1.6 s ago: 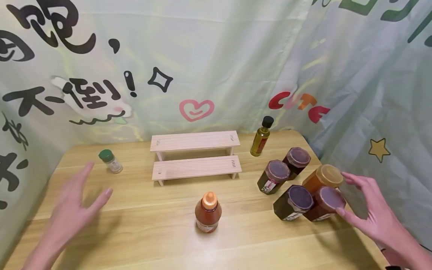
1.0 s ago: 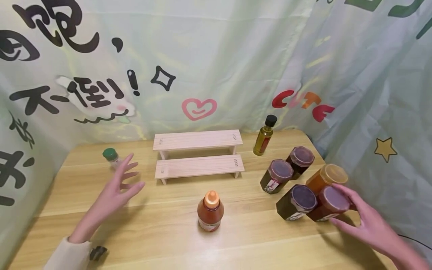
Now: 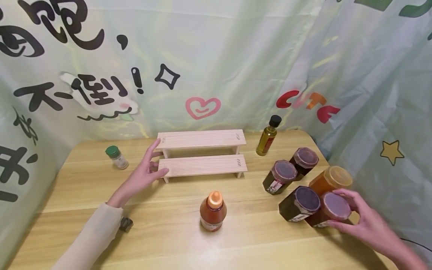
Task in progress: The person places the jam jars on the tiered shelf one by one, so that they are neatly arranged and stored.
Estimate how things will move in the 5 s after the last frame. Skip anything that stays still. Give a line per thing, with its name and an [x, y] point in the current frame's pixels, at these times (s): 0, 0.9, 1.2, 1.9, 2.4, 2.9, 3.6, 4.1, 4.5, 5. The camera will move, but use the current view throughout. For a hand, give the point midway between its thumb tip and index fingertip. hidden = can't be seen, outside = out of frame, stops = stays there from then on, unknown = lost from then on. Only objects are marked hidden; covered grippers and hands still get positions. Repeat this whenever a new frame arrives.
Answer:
red jam jar: [329, 210] [363, 195] [346, 175] [292, 139] [252, 123] [213, 121] [189, 127] stops
right hand: [338, 211] [380, 190] [361, 167] [302, 132] [257, 113] [215, 112] [190, 119] [189, 119] [199, 114] [228, 107]

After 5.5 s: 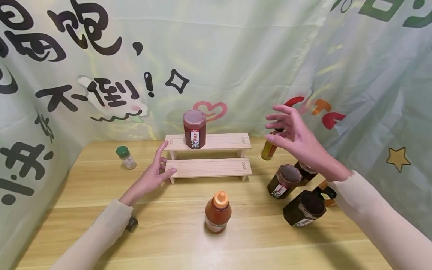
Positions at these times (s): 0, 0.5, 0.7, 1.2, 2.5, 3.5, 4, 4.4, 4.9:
dark purple jam jar: [304, 209] [304, 209] [304, 209] [304, 209] [304, 209] [301, 201] [295, 178] [286, 156] [268, 138]
right hand: [274, 121] [310, 152] [321, 165] [322, 198] [311, 208] [311, 199] [307, 176] [295, 152] [274, 132]

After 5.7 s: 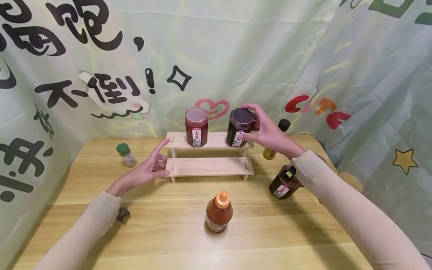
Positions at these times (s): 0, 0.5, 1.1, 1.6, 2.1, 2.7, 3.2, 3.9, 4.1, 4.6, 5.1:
dark purple jam jar: [240, 127] [233, 127] [230, 127] stops
right hand: [244, 121] [236, 120] [233, 120] [233, 120] [244, 118] [289, 137] [302, 166] [296, 179] [295, 179] [295, 180] [291, 175]

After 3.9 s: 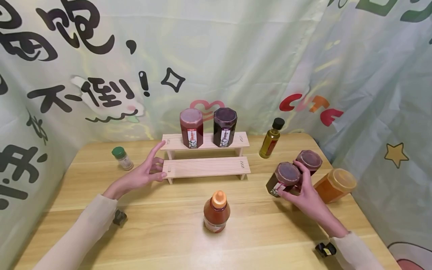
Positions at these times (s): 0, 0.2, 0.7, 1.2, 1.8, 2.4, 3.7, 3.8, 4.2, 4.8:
dark brown jam jar: [283, 180] [282, 179] [282, 180] [279, 176] [246, 164] [206, 161] [181, 159] [179, 159] stops
right hand: [292, 177] [291, 176] [290, 177] [286, 172] [252, 162] [210, 157] [185, 156] [184, 155] [182, 154] [187, 156]

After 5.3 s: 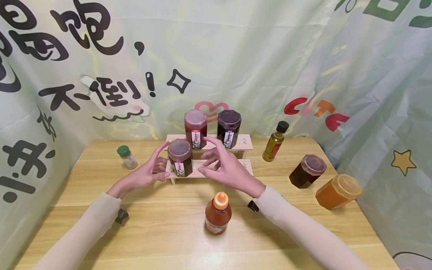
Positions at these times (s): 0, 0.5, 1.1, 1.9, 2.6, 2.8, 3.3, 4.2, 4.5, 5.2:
orange jam jar: [338, 192] [338, 192] [338, 192] [338, 192] [340, 191] [340, 191] [339, 192] [324, 194] [310, 189] [279, 178]
right hand: [204, 154] [238, 153] [294, 158] [360, 175] [347, 188] [348, 188] [348, 189] [332, 189] [317, 185] [285, 174]

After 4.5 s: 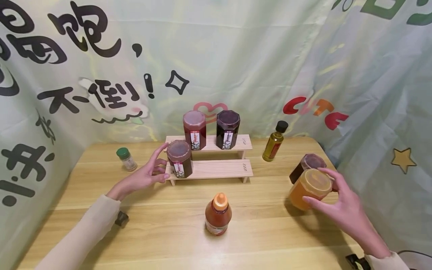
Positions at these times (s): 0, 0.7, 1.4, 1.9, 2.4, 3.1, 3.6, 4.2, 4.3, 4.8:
orange jam jar: [310, 189] [278, 178] [239, 169] [219, 164] [214, 162] [212, 159] stops
right hand: [317, 184] [285, 174] [244, 165] [223, 159] [219, 159] [218, 156] [218, 154] [230, 156] [234, 156] [258, 157]

